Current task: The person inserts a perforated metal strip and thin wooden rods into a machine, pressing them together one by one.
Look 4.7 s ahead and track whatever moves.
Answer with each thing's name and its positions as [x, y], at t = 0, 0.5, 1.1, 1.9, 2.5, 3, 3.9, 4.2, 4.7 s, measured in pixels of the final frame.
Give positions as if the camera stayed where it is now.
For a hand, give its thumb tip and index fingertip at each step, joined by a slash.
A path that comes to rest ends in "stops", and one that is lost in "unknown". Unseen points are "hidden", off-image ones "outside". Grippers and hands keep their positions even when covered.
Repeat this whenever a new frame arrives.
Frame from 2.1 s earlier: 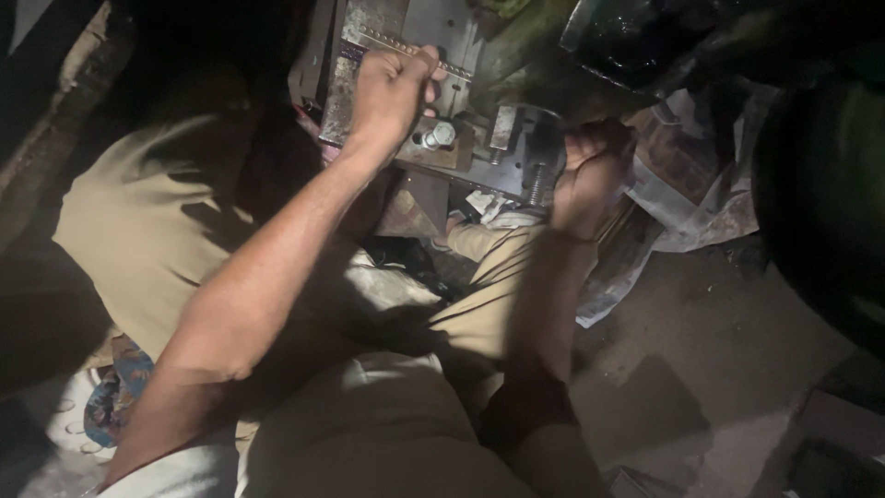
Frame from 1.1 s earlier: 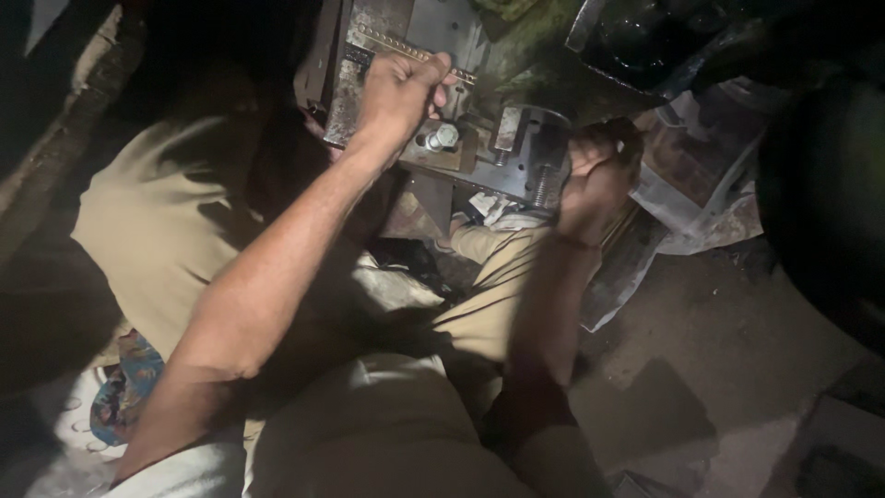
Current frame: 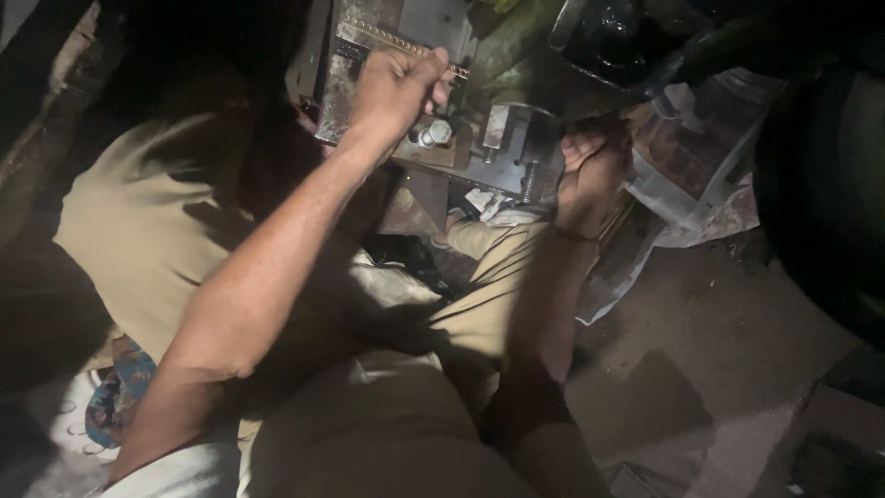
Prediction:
perforated brass strip: [455, 71] [453, 71] [454, 69] [456, 71] [453, 70] [420, 54] stops
right hand: [625, 122]/[606, 125] [623, 121]/[606, 127] [615, 120]/[602, 135] [613, 117]/[601, 125] [613, 120]/[600, 128] [610, 115]/[597, 121] [598, 124]/[596, 128] [606, 120]/[591, 120] [596, 119]/[585, 134]

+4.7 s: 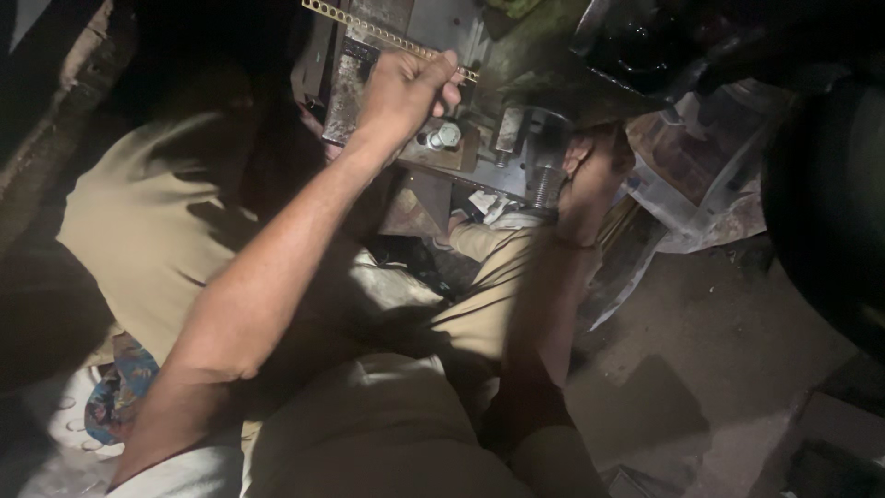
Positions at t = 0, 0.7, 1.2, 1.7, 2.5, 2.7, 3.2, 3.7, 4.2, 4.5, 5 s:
left hand: [453, 55]/[453, 95] [448, 55]/[455, 86] [447, 54]/[454, 85] [453, 59]/[459, 88] [461, 62]/[465, 87] [462, 63]/[466, 89] [472, 69]/[473, 93] [472, 68]/[472, 95] [471, 63]/[471, 91] [465, 62]/[466, 88] [482, 70]/[477, 99]
right hand: [602, 122]/[591, 137] [600, 121]/[592, 130] [592, 135]/[587, 146] [586, 139]/[583, 148] [598, 121]/[586, 134] [599, 121]/[587, 137] [592, 126]/[581, 138] stops

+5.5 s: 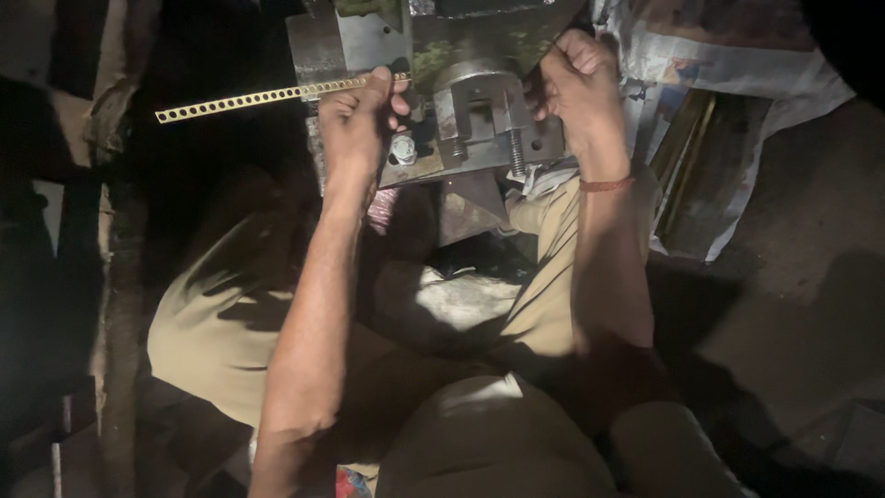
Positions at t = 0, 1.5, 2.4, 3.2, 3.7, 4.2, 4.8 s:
perforated brass strip: [325, 87] [306, 85] [293, 86] [284, 89] [272, 86] [257, 102] [310, 67]
left hand: [383, 70]/[404, 89] [385, 67]/[407, 83] [378, 66]/[402, 89] [381, 69]/[403, 84] [380, 66]/[404, 84] [373, 78]/[389, 90] [336, 59]/[338, 76]
right hand: [547, 46]/[545, 66] [543, 54]/[535, 57] [543, 56]/[535, 53] [535, 54]/[525, 58] [541, 59]/[540, 51] [508, 56]/[502, 48] [651, 210]/[656, 214]

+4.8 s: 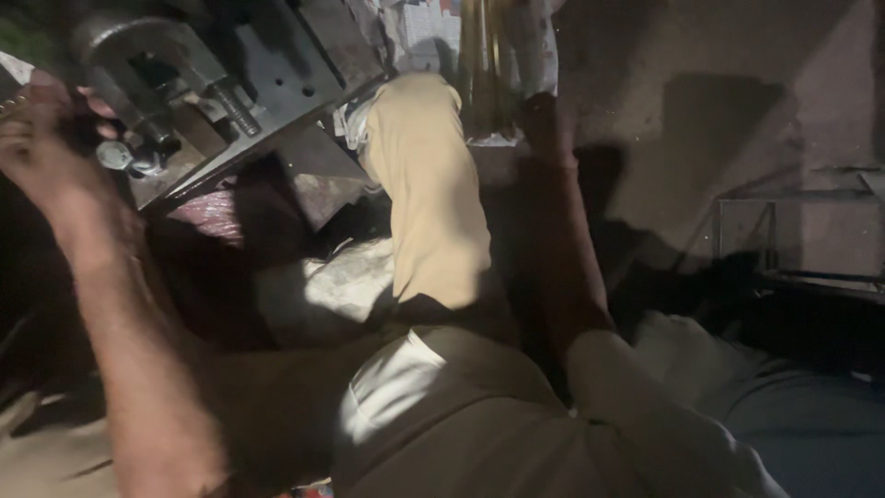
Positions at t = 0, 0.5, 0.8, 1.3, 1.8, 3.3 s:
perforated brass strip: [11, 104] [27, 99] outside outside outside outside
plain thin brass strip: hidden hidden hidden [484, 44] outside outside
left hand: [41, 81]/[63, 100] [55, 83]/[79, 91] [32, 90]/[52, 88] [21, 73]/[69, 83] [13, 88]/[65, 98] [6, 99]/[74, 118]
right hand: [517, 104]/[524, 107] [507, 131]/[514, 129] [526, 125]/[528, 119] [448, 106]/[439, 90] outside outside

